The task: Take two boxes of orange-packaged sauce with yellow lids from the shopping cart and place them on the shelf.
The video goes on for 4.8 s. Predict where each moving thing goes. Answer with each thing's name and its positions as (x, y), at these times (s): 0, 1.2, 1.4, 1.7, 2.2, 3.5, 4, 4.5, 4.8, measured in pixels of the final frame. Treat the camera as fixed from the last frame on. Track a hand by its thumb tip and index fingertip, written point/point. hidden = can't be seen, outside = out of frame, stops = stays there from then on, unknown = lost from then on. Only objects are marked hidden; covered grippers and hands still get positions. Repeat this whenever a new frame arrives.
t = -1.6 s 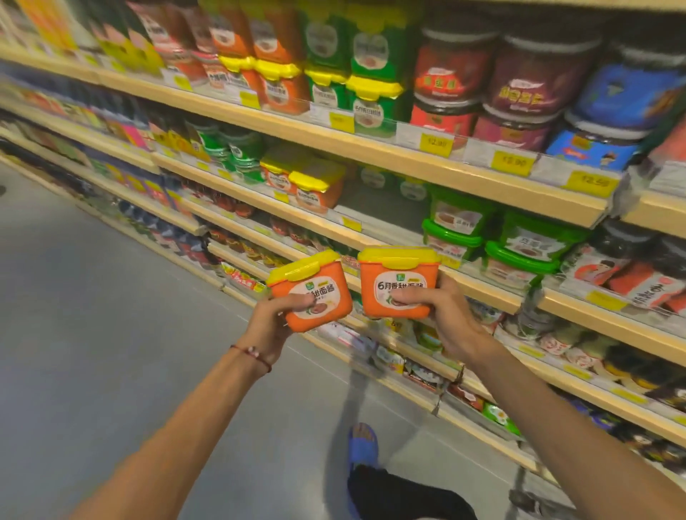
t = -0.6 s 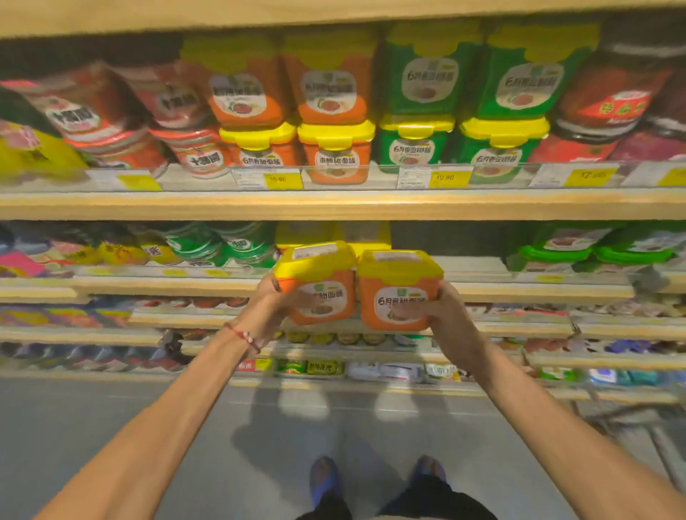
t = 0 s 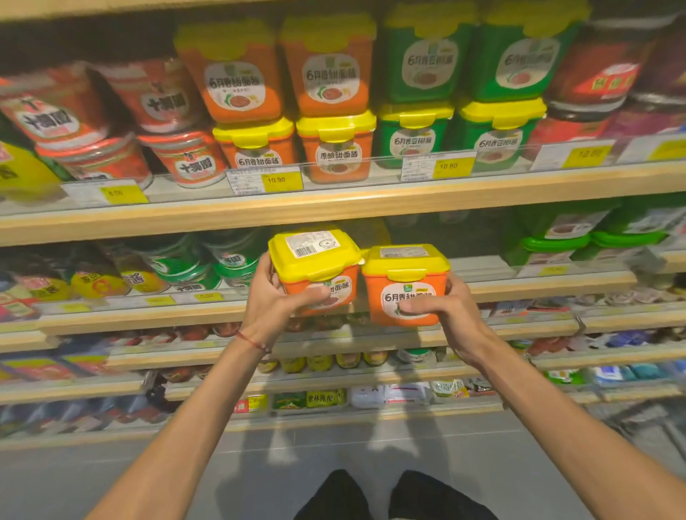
orange sauce box with yellow lid: (316, 271) (309, 240) (301, 238) (300, 234) (295, 239) stops
orange sauce box with yellow lid: (405, 285) (378, 270) (380, 272) (382, 272) (377, 274) (367, 239) stops
left hand: (331, 300)/(296, 253) (315, 244)/(289, 246) (299, 240)/(284, 244) (293, 241)/(279, 253) (338, 289)/(344, 266) (360, 240)/(352, 240) (357, 242)/(347, 247) (381, 296)/(373, 290) (413, 327)/(406, 317)
right hand: (401, 314)/(404, 277) (375, 296)/(379, 261) (378, 298)/(381, 262) (380, 298)/(383, 263) (376, 304)/(383, 263) (383, 246)/(395, 241) (392, 260)/(394, 241) (417, 295)/(424, 278) (469, 354)/(486, 347)

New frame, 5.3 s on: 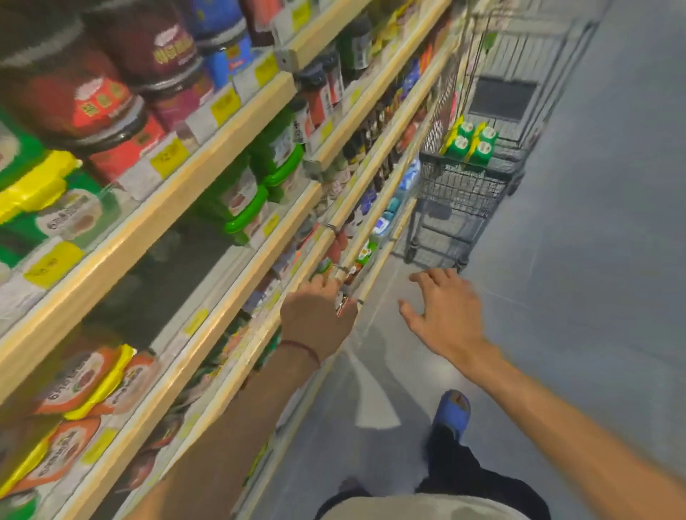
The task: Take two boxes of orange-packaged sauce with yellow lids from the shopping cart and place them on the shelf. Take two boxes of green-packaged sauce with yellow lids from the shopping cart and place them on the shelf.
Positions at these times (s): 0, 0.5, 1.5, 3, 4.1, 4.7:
left hand: (353, 300)/(335, 291) (485, 187)/(462, 179) (531, 70)/(510, 78) (492, 136)/(478, 156) (484, 143)/(469, 165) (484, 149)/(474, 156)
right hand: (402, 299)/(415, 286) (528, 185)/(538, 179) (556, 58)/(553, 65) (499, 125)/(494, 122) (497, 139)/(492, 131) (493, 143)/(489, 133)

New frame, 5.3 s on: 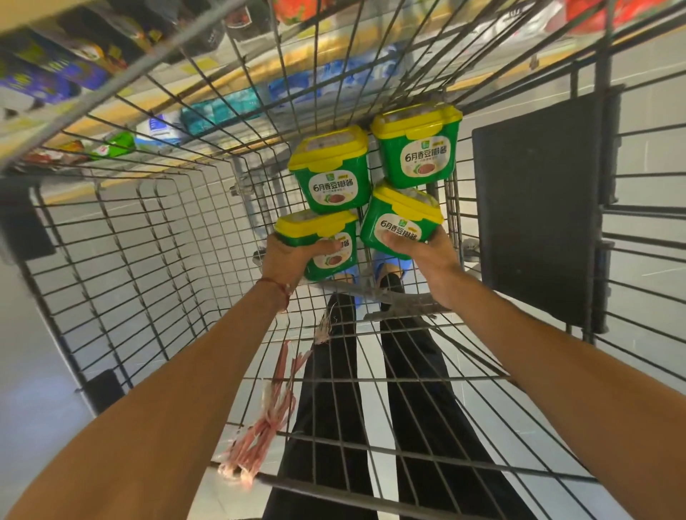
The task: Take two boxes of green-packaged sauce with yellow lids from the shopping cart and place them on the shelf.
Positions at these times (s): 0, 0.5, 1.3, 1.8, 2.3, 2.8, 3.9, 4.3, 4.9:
green sauce box with yellow lid: (319, 243) (316, 246) (214, 376) hidden hidden hidden hidden hidden hidden
green sauce box with yellow lid: (400, 221) (399, 225) (352, 337) outside hidden hidden hidden hidden hidden
left hand: (339, 244)/(316, 228) (333, 249)/(323, 229) (250, 371)/(237, 312) outside unknown
right hand: (379, 241)/(398, 221) (377, 245)/(391, 222) (336, 401)/(345, 312) unknown

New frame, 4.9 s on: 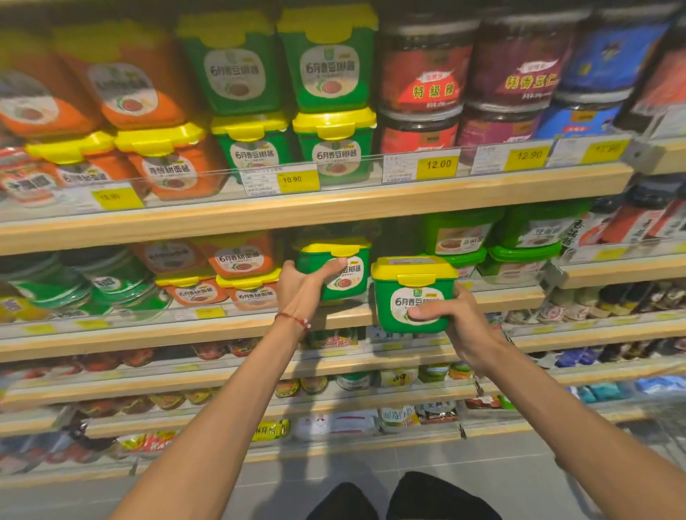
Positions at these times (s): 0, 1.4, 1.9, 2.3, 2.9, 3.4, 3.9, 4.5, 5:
green sauce box with yellow lid: (333, 267) (321, 262) (320, 264) stops
green sauce box with yellow lid: (414, 294) (387, 294) (385, 297) (394, 294) (379, 274) (385, 265) (383, 258) (382, 259) (380, 264)
left hand: (346, 254)/(304, 258) (330, 268)/(304, 275) (326, 284)/(292, 269) (330, 294)/(315, 275) (359, 280)/(353, 266) (371, 273)/(362, 256) (368, 267)/(348, 257) (365, 280)/(347, 264) (364, 287)/(351, 275)
right hand: (408, 318)/(409, 285) (385, 317)/(389, 286) (384, 321)/(387, 290) (388, 319)/(394, 286) (375, 279)/(382, 266) (391, 278)/(401, 256) (391, 271)/(413, 256) (391, 277)/(408, 267) (413, 297)/(412, 283)

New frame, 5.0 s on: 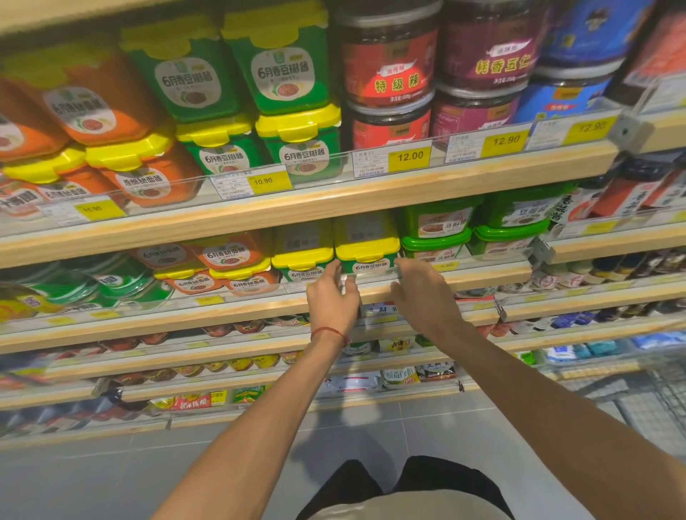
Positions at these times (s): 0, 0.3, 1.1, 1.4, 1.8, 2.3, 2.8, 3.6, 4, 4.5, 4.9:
left hand: (350, 274)/(338, 261) (373, 296)/(367, 286) (640, 416)/(618, 379) outside outside outside outside outside outside outside outside
right hand: (398, 280)/(398, 267) (418, 300)/(422, 285) outside outside outside outside outside outside outside outside outside

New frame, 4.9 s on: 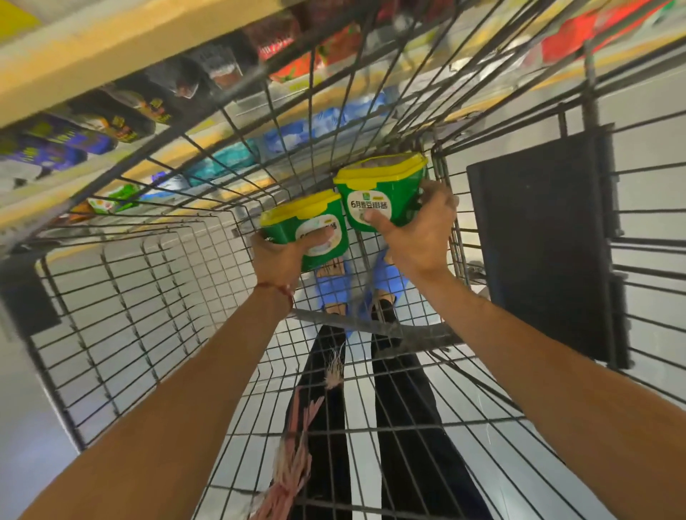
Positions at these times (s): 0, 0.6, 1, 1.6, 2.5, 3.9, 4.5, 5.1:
green sauce box with yellow lid: (307, 229) (297, 235) (260, 282) outside hidden hidden hidden hidden
green sauce box with yellow lid: (379, 192) (372, 214) (347, 277) outside hidden hidden hidden hidden
left hand: (331, 232)/(294, 225) (312, 246)/(298, 231) (265, 308)/(261, 278) outside unknown
right hand: (365, 211)/(416, 189) (350, 237)/(365, 213) (325, 318)/(340, 276) outside/(266, 491) unknown

